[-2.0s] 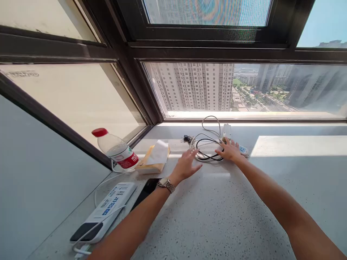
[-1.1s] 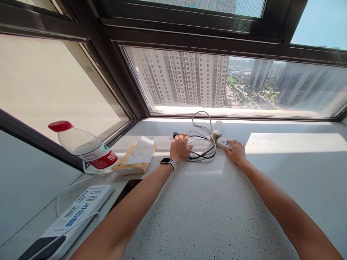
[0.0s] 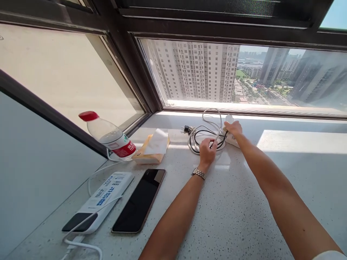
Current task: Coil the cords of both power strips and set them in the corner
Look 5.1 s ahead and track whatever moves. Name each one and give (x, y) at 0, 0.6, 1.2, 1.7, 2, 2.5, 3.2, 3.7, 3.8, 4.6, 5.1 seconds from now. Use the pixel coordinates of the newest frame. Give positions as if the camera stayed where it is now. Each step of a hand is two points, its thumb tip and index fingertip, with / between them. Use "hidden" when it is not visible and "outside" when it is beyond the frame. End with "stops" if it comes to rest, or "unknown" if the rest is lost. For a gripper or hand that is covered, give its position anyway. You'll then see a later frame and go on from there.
cream power strip with black cord: (228, 123) (345, 126) outside (299, 162) (295, 164) (277, 159) (287, 168) (296, 181) (294, 182) (300, 185) (307, 192)
left hand: (215, 142)/(216, 142) (213, 137)/(209, 132) (226, 147)/(219, 131) (221, 163)/(216, 153) (221, 160)/(220, 154) (225, 165)/(227, 160) (227, 175)/(223, 178) (244, 181)/(240, 182) (236, 176)/(234, 176) (228, 170)/(230, 168) (223, 166)/(220, 166)
right hand: (224, 125)/(232, 124) (334, 125)/(324, 124) outside (294, 163)/(284, 160) (290, 165)/(277, 159) (265, 166)/(269, 156) (275, 170)/(279, 159) (240, 172)/(237, 180) (239, 174)/(235, 181) (253, 173)/(248, 180) (275, 173)/(260, 176)

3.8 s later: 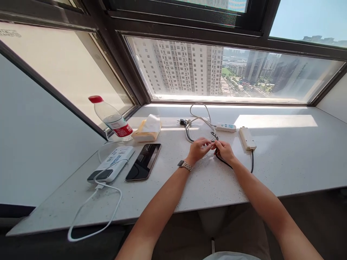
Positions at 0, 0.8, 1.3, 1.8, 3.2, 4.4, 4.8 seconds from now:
cream power strip with black cord: (247, 139) (249, 138) (249, 138) (242, 134) (260, 133) (255, 132) (259, 132)
white power strip with grey cord: (226, 128) (226, 128) (226, 128) (226, 128) (229, 125) (206, 108) (206, 108)
left hand: (213, 143)/(213, 145) (208, 142)/(210, 141) (204, 139)/(202, 140) (199, 139)/(198, 134) (210, 128)/(205, 116) (202, 143)/(202, 140) (205, 129)/(204, 132)
right hand: (214, 139)/(213, 147) (222, 136)/(222, 145) (234, 132)/(228, 139) (249, 67)/(236, 80) (305, 110)/(299, 118) (238, 179)/(246, 187) (277, 180)/(289, 190)

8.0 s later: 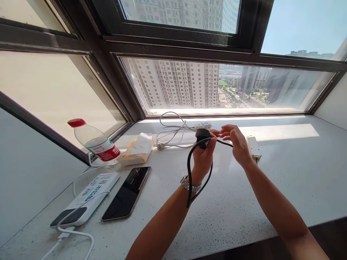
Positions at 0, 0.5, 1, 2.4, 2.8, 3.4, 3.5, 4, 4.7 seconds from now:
cream power strip with black cord: (253, 148) (236, 148) (221, 156) (225, 165) (210, 159) (201, 154) (203, 155) (213, 164) (212, 169)
left hand: (218, 136)/(216, 141) (53, 125)/(105, 143) (163, 121)/(166, 126) (223, 143)/(222, 144) (209, 131)/(203, 139) (203, 132)/(198, 133) (206, 132)/(201, 132) (195, 124)/(190, 142) (179, 130)/(188, 140)
right hand: (231, 128)/(223, 129) (208, 167)/(212, 164) (204, 163)/(226, 168) (236, 133)/(236, 133) (199, 157)/(201, 155) (226, 132)/(221, 141) (225, 130)/(223, 141) (211, 149)/(208, 134) (204, 146)/(198, 162)

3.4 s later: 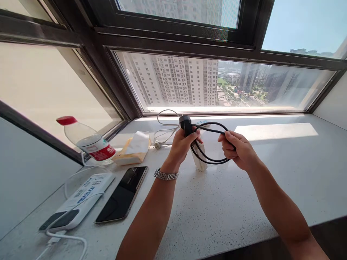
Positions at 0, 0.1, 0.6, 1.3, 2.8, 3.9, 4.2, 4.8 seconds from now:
cream power strip with black cord: (200, 156) (202, 157) (213, 166) (212, 171) (290, 152) (293, 155) stops
left hand: (201, 131)/(197, 132) (205, 131)/(199, 131) (193, 123)/(188, 141) (176, 129)/(186, 139) (206, 145)/(205, 145) (179, 143)/(172, 135) (176, 148)/(171, 144) (171, 152)/(173, 150)
right hand: (226, 131)/(221, 141) (225, 130)/(223, 141) (210, 149)/(207, 134) (203, 146)/(196, 162) (291, 134)/(291, 138) (218, 148)/(227, 154) (218, 150)/(227, 157) (216, 152)/(225, 157)

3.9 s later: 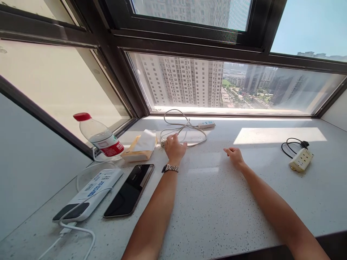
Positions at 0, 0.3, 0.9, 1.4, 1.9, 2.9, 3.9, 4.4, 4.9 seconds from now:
left hand: (185, 142)/(177, 134) (181, 147)/(176, 143) (176, 151)/(178, 149) (182, 155)/(185, 154) (188, 159)/(191, 153) (207, 164)/(208, 157) (185, 147)/(183, 133) (163, 132)/(155, 123) (190, 132)/(192, 127)
right hand: (223, 149)/(231, 156) (223, 151)/(231, 159) (221, 153)/(230, 159) (222, 150)/(229, 159) (222, 151)/(229, 159) (219, 151)/(224, 160) (233, 148)/(232, 147) (237, 150)/(235, 149) (211, 147)/(204, 160)

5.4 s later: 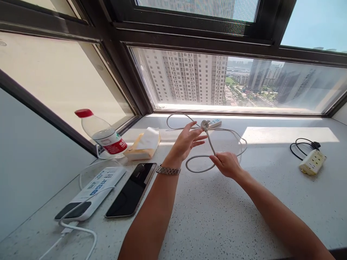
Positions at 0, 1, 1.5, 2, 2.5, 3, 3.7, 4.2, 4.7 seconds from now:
white power strip with grey cord: (214, 123) (214, 123) (215, 123) (216, 123) (221, 124) (220, 124) (227, 122) (227, 140) (228, 138)
left hand: (203, 130)/(200, 122) (107, 112)/(155, 105) (44, 116)/(74, 116) unknown
right hand: (209, 154)/(219, 165) (232, 149)/(238, 157) (240, 159)/(254, 157) (250, 142)/(253, 151) (252, 159)/(259, 173) (274, 138)/(260, 146) (236, 154)/(222, 135) (212, 167)/(219, 167) (225, 154)/(238, 164)

